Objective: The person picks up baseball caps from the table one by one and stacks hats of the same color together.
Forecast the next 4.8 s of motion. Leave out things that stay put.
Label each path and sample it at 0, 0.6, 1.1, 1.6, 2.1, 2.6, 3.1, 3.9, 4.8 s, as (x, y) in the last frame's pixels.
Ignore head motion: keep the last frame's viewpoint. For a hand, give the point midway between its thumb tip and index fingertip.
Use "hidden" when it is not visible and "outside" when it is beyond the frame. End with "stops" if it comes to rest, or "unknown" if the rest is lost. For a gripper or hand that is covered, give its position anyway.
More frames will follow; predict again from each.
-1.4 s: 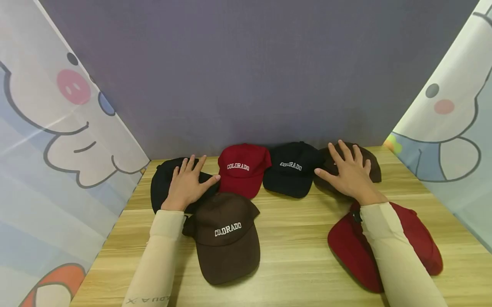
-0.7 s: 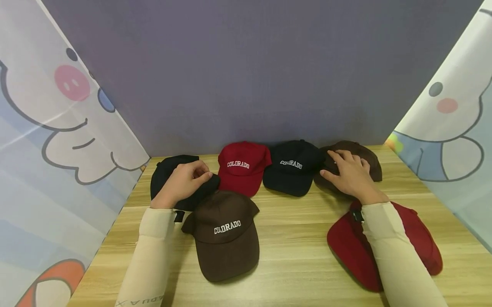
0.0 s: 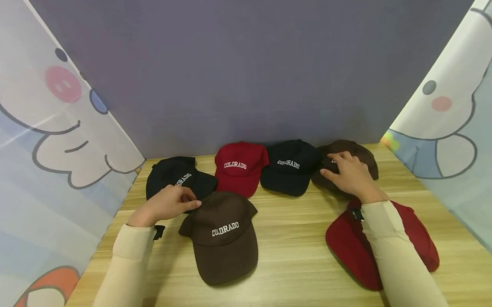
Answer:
brown baseball cap: (224, 236) (224, 236) (224, 236) (226, 239) (230, 241) (238, 241) (242, 239) stops
brown baseball cap: (345, 166) (345, 166) (345, 166) (344, 166) (345, 166) (345, 166) (345, 167) (348, 159) (349, 155)
left hand: (195, 207) (195, 215) (193, 214) (192, 216) (200, 215) (210, 214) (214, 212) stops
right hand: (328, 163) (328, 175) (330, 181) (332, 184) (333, 185) (332, 186) (335, 185) (358, 172) (376, 156)

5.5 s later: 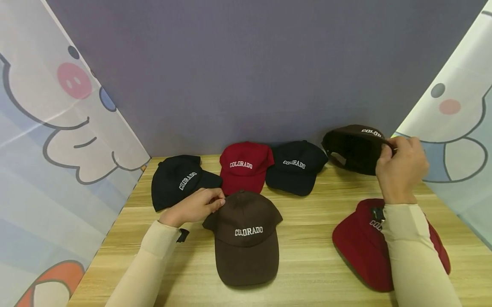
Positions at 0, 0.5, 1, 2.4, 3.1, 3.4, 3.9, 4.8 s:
brown baseball cap: (357, 149) (361, 146) (359, 141) (344, 138) (332, 139) (324, 141) (317, 142) (301, 148)
left hand: (221, 208) (221, 208) (216, 208) (210, 218) stops
right hand: (397, 141) (406, 133) (406, 131) (396, 128) (382, 131) (372, 134) (364, 137) (343, 146)

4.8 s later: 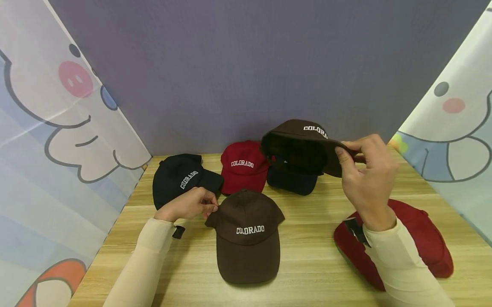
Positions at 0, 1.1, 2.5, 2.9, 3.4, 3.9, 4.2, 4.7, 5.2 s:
brown baseball cap: (303, 148) (291, 153) (270, 161) (265, 163) (261, 165) (256, 170) (255, 171) (250, 178) (245, 187)
right hand: (346, 145) (330, 152) (301, 167) (295, 170) (290, 175) (283, 180) (279, 185) (268, 197) (260, 209)

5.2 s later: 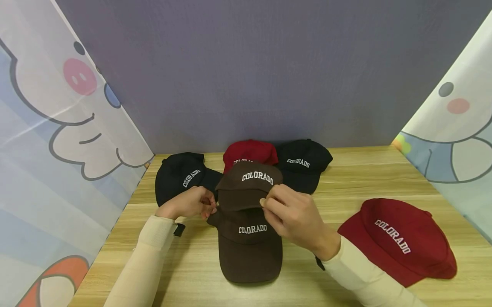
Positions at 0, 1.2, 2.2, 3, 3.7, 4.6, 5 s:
brown baseball cap: (251, 237) (241, 280) stops
brown baseball cap: (249, 186) (247, 204) (248, 213) (247, 222) (247, 226) stops
left hand: (208, 214) (212, 202) (228, 185) (235, 194) (235, 198) (235, 202) (235, 203)
right hand: (264, 207) (254, 234) (247, 256) (248, 270) (248, 276) (249, 280) (246, 285)

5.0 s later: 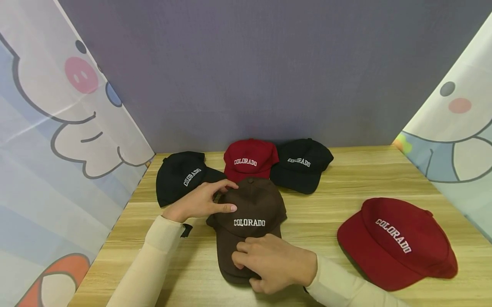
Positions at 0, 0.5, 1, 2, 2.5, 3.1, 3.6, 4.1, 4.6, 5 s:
brown baseball cap: (241, 281) (241, 281) (237, 285) (231, 291) (229, 300) (218, 300) (212, 292) (209, 289) stops
brown baseball cap: (248, 228) (248, 228) (247, 231) (237, 235) (230, 242) (218, 242) (213, 236) (209, 235) stops
left hand: (235, 202) (239, 199) (253, 208) (245, 214) (237, 216) (222, 214) (214, 210) (211, 209) stops
right hand: (247, 284) (247, 284) (244, 289) (245, 284) (252, 254) (263, 234) (270, 227) (273, 222) (281, 215) (301, 197)

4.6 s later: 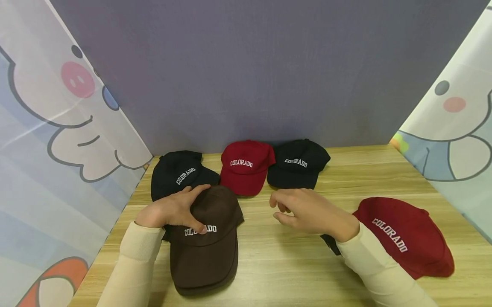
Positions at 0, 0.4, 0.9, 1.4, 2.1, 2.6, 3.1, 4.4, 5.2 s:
red baseball cap: (393, 241) (393, 241) (393, 241) (371, 242) (343, 243) (309, 244) (293, 244) (290, 239) (291, 240)
left hand: (205, 211) (205, 210) (212, 205) (214, 207) (214, 206) (214, 207) (215, 207) (216, 205) (248, 187)
right hand: (276, 216) (296, 198) (331, 180) unknown

